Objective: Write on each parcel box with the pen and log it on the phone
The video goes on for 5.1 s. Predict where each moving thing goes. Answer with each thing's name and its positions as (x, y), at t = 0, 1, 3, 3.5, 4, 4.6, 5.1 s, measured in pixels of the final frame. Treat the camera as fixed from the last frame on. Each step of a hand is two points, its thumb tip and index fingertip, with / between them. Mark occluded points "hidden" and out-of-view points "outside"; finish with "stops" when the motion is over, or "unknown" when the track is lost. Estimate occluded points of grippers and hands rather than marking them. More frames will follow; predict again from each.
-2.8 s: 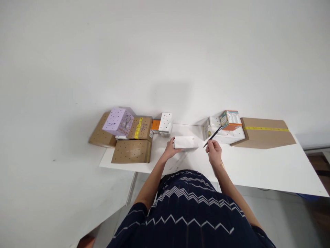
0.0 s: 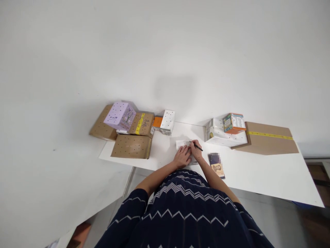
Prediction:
black pen: (197, 146) (205, 151) (205, 154) stops
smartphone with patterned case: (217, 165) (217, 165) (190, 156) (191, 157) (199, 155) (221, 167) (221, 167)
right hand: (192, 143)/(191, 143) (202, 157)/(203, 159) (195, 149)/(183, 150) (196, 149)/(184, 150) (204, 150)/(195, 149) (216, 164)/(223, 160) (195, 153)/(194, 154)

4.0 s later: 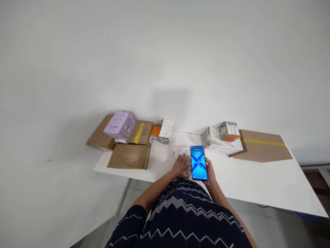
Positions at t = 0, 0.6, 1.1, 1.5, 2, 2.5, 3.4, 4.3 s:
small white and brown Super Meal box: hidden (185, 160) (184, 161) (167, 160) (152, 151) stops
smartphone with patterned case: (199, 163) (221, 176) stops
small orange and green patterned box: (229, 131) (229, 131) (229, 131) (229, 131) (229, 131) (222, 132) (189, 159) (187, 160)
right hand: (203, 158)/(194, 157) (216, 173)/(222, 169) (194, 162)/(194, 163) (179, 164)/(178, 166) (224, 143)/(229, 140) (225, 137)/(229, 134) unknown

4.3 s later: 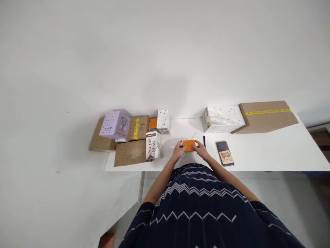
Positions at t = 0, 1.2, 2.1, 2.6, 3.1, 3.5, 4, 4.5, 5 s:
black pen: (204, 142) (204, 142) (200, 147) (206, 141) (208, 143) (203, 149) (201, 149) (203, 148) (205, 146)
left hand: (187, 146)/(182, 141) (184, 143)/(184, 143) (186, 144)/(185, 142) (189, 151)/(187, 148) (191, 153)/(190, 146) stops
right hand: (193, 145)/(194, 141) (196, 141)/(194, 143) (199, 145)/(200, 147) (202, 139)/(205, 142) (199, 141)/(200, 142) (195, 146)/(195, 146) (194, 145)/(194, 146) (196, 145)/(196, 146) (204, 150)/(206, 152)

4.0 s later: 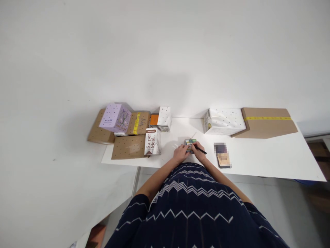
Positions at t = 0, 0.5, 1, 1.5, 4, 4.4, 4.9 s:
smartphone with patterned case: (222, 155) (222, 155) (222, 155) (223, 154) (197, 150) (223, 153) (224, 156)
left hand: (189, 153)/(189, 147) (189, 153)/(189, 146) (190, 153)/(190, 148) (189, 154)/(190, 149) (190, 152)/(190, 148) (189, 152)/(190, 146) (198, 151)/(191, 139)
right hand: (192, 145)/(192, 146) (195, 144)/(194, 146) (202, 151)/(204, 152) (216, 153)/(225, 149) (203, 144)/(192, 144) (219, 152)/(225, 147) (212, 151)/(217, 149)

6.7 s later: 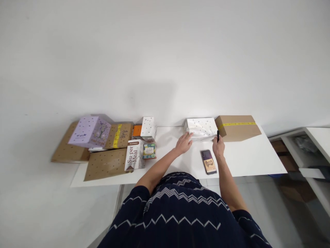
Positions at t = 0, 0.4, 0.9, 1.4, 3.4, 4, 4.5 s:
black pen: (218, 137) (200, 147) (199, 146) (201, 152) (203, 148) (212, 142) (187, 143)
large white dotted box with avocado picture: (202, 128) (183, 142) (181, 142) (180, 142) (182, 148) stops
left hand: (192, 141)/(193, 133) (168, 147)/(166, 143) (167, 147)/(168, 142) (163, 155)/(165, 149) (162, 150)/(163, 147) (173, 155)/(174, 150) (190, 160)/(189, 152)
right hand: (217, 137)/(216, 135) (197, 148)/(198, 147) (195, 148)/(196, 146) (196, 154)/(196, 152) (200, 148)/(199, 149) (208, 142)/(205, 143) (182, 140)/(182, 139)

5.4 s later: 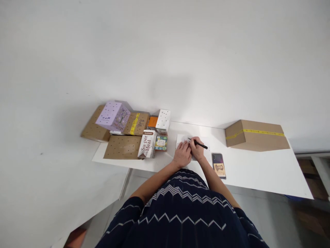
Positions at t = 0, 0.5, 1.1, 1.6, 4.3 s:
black pen: (199, 143) (198, 143) (210, 143) hidden hidden
smartphone with patterned case: (219, 165) (219, 165) (219, 165) (219, 165) (191, 151)
right hand: (192, 139)/(191, 141) (192, 139)/(190, 141) (204, 138)/(202, 140) (205, 158)/(205, 158) (196, 146)/(184, 145)

